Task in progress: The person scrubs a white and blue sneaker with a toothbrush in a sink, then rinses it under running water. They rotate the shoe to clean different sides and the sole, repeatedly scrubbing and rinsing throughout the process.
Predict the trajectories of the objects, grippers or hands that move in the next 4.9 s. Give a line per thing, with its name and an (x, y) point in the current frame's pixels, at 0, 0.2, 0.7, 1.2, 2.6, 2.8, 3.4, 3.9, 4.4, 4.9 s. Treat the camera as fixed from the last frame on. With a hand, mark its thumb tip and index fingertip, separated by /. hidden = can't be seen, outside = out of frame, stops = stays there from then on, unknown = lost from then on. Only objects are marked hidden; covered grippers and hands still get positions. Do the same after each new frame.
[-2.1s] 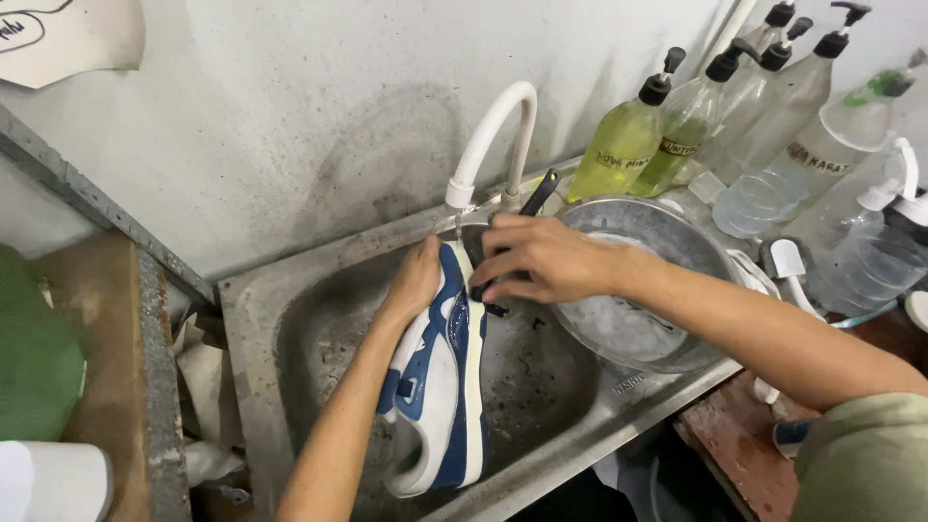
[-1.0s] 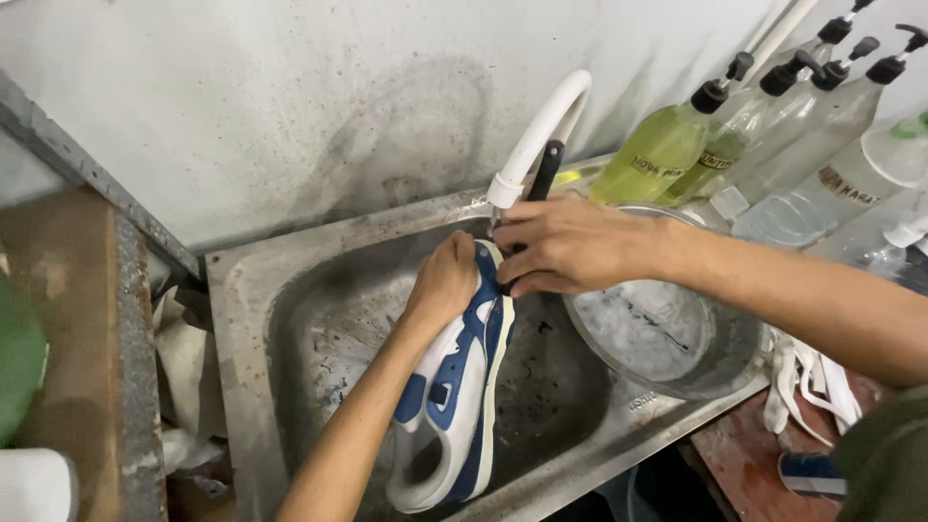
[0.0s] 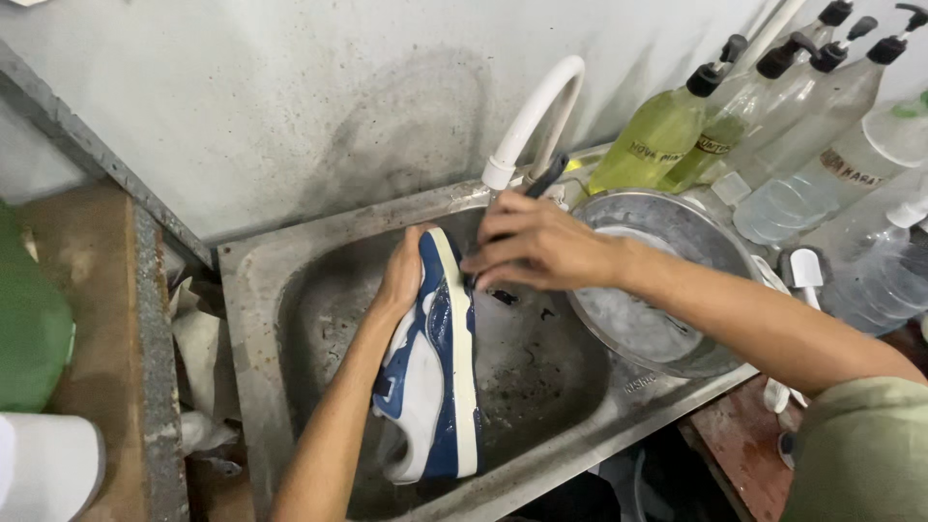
white and blue sneaker: (432, 360) (428, 358) (427, 356) (426, 355) (454, 342) (454, 326) (461, 284) (457, 276) (451, 272) (443, 253)
black-handled scrubbing brush: (516, 215) (505, 178) (523, 251) (520, 255) (560, 206) (557, 233) (524, 225) (518, 223) (521, 200) (519, 197)
left hand: (415, 230)/(444, 233) (418, 236)/(452, 240) (431, 223)/(463, 249) (432, 226)/(460, 249) (459, 206)/(477, 226) (465, 198)/(479, 217) (422, 158)/(456, 165) (388, 142)/(409, 151) (376, 149)/(403, 156) (364, 134)/(387, 141)
right hand: (477, 300)/(474, 289) (455, 249)/(454, 235) (478, 329)/(476, 318) (478, 343)/(476, 333) (504, 277)/(505, 264) (509, 303)/(509, 292) (492, 263)/(495, 234) (506, 242)/(502, 234) (506, 225)/(519, 216) (482, 221)/(506, 228)

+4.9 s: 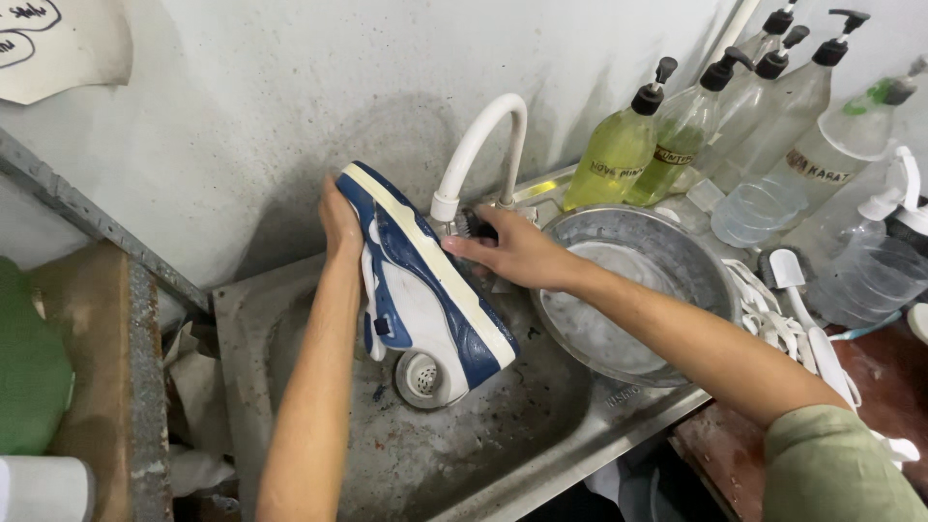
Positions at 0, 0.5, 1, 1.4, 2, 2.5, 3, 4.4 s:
white and blue sneaker: (423, 283) (433, 250) (405, 212) (411, 212) (400, 225) (415, 226) stops
black-handled scrubbing brush: (478, 226) (475, 199) (473, 185) (481, 185) (489, 187) (506, 209) (497, 243) (516, 217)
left hand: (338, 180)/(364, 183) (346, 135)/(370, 142) (316, 192)/(320, 216) (399, 253)/(411, 236) (403, 256)/(392, 249) (413, 264)/(405, 251) (413, 265)/(407, 258) (410, 258)/(405, 249)
right hand: (444, 251)/(471, 255) (429, 210)/(440, 218) (434, 174)/(428, 183) (445, 159)/(443, 182) (469, 196)/(465, 181) (460, 264)/(455, 245) (459, 305)/(462, 298) (479, 320)/(465, 303)

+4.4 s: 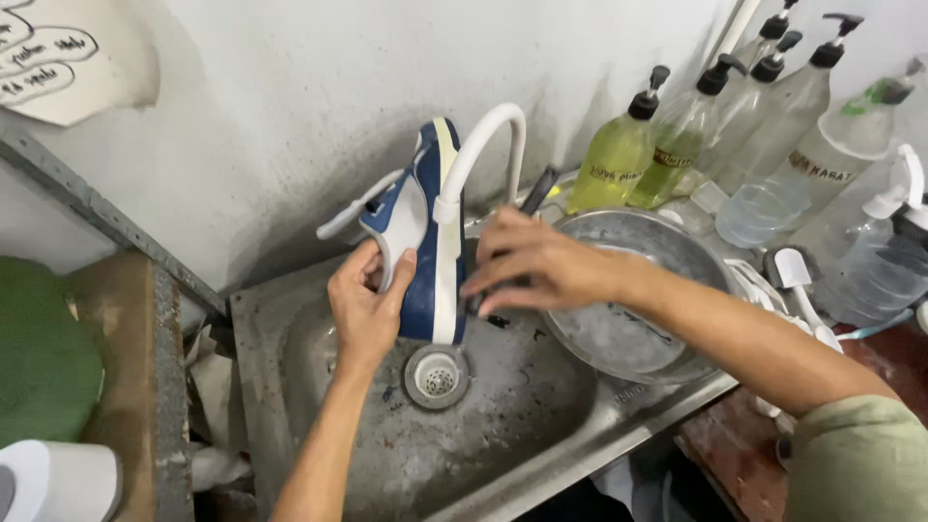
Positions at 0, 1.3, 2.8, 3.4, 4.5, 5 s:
white and blue sneaker: (420, 235) (425, 239) (392, 199) (381, 212) (435, 298) (432, 279)
black-handled scrubbing brush: (516, 225) (515, 216) (527, 248) (536, 220) (501, 214) (497, 206)
left hand: (417, 265)/(413, 257) (419, 269)/(416, 264) (395, 262)/(391, 267) (376, 278)/(375, 289) (424, 274)/(414, 265) (420, 253)/(411, 253)
right hand: (482, 323)/(468, 306) (473, 316)/(463, 290) (481, 339)/(476, 306) (485, 311)/(488, 259) (460, 227)/(460, 219) (469, 212)/(479, 207)

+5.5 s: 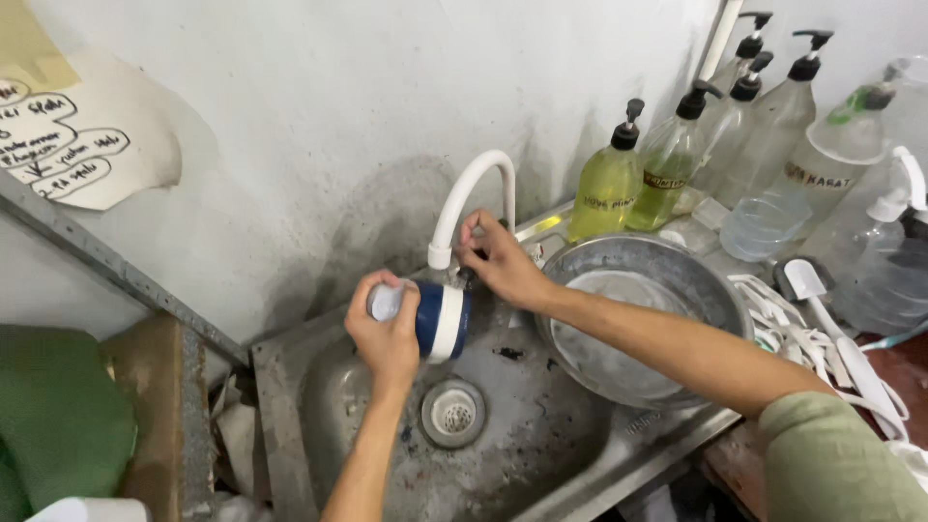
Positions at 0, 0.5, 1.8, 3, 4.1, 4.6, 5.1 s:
black-handled scrubbing brush: (478, 249) (471, 254) (496, 212) (470, 261) (462, 346) (465, 327) (445, 291)
left hand: (415, 292)/(405, 289) (413, 292)/(403, 289) (422, 278)/(412, 276) (411, 270)/(374, 275) (404, 278)/(369, 289) (392, 281)/(359, 293) (414, 286)/(378, 294)
right hand: (450, 245)/(456, 235) (436, 244)/(436, 217) (455, 302)/(448, 283) (456, 279)/(468, 265) (455, 348)/(467, 350) (458, 338)/(469, 339) (446, 318)/(458, 323)

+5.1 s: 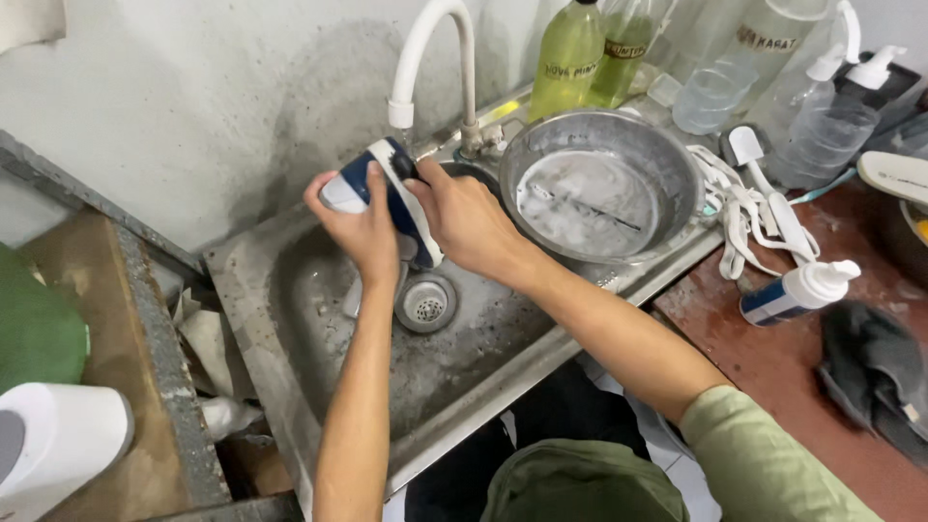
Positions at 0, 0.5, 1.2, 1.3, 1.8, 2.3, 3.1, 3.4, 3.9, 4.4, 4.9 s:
white and blue sneaker: (389, 203) (389, 209) (410, 199) (402, 211) (387, 200) (405, 207) (421, 210) (409, 202) (399, 199) (415, 244) (412, 249)
black-handled scrubbing brush: (415, 174) (425, 190) (447, 185) (458, 258) (448, 221) (442, 168) (469, 176) (468, 251) (464, 243) (500, 149) (466, 160)
left hand: (381, 176)/(343, 188) (380, 184)/(341, 195) (398, 166)/(356, 176) (384, 163)/(343, 175) (374, 175)/(336, 187) (402, 179)/(360, 187) (422, 181)/(379, 185) (402, 167)/(362, 175) (385, 165)/(347, 178) (387, 182)/(344, 187) (390, 164)/(352, 153)
right hand: (419, 201)/(431, 209) (426, 210)/(439, 222) (440, 211)/(449, 221) (446, 249)/(458, 258) (445, 244)/(455, 250) (438, 195)/(449, 210) (456, 197)/(469, 213) (454, 254)/(465, 264) (455, 250)/(464, 259) (492, 161)/(489, 153) (462, 174)/(445, 167)

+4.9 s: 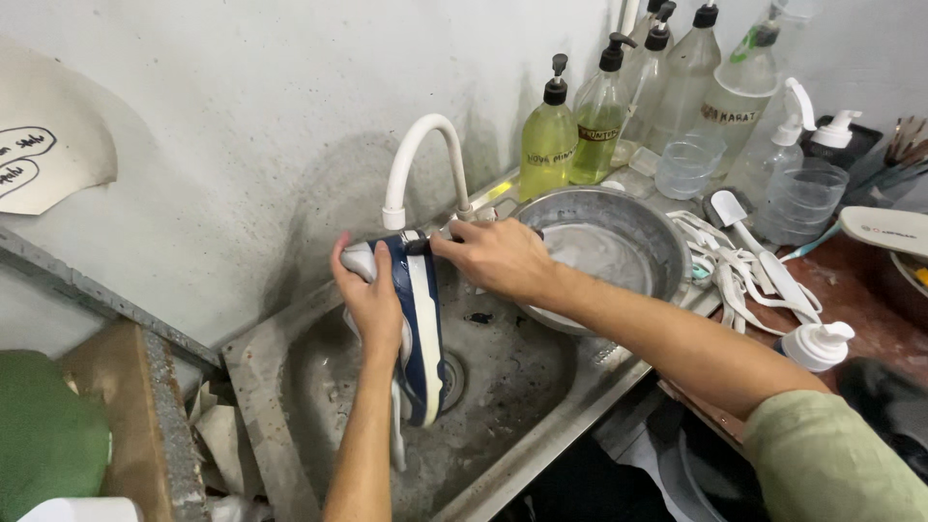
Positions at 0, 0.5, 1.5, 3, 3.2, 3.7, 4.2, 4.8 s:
white and blue sneaker: (410, 326) (404, 323) (401, 322) (395, 323) (391, 321) (393, 307) (402, 302) (408, 313)
black-handled scrubbing brush: (452, 242) (443, 315) (448, 319) (438, 312) (463, 300) (484, 231) (460, 229) (471, 217)
left hand: (385, 251)/(351, 242) (367, 248)/(336, 244) (345, 255)/(324, 260) (352, 265)/(326, 272) (353, 263)/(331, 264) (359, 250)/(340, 265) (371, 270)/(350, 265) (338, 261)/(333, 278)
right hand: (450, 255)/(434, 250) (454, 323)/(437, 322) (457, 339)/(445, 337) (444, 332)/(444, 333) (460, 316)/(461, 314) (480, 243)/(470, 235) (428, 240)/(426, 233) (443, 229)/(435, 214)

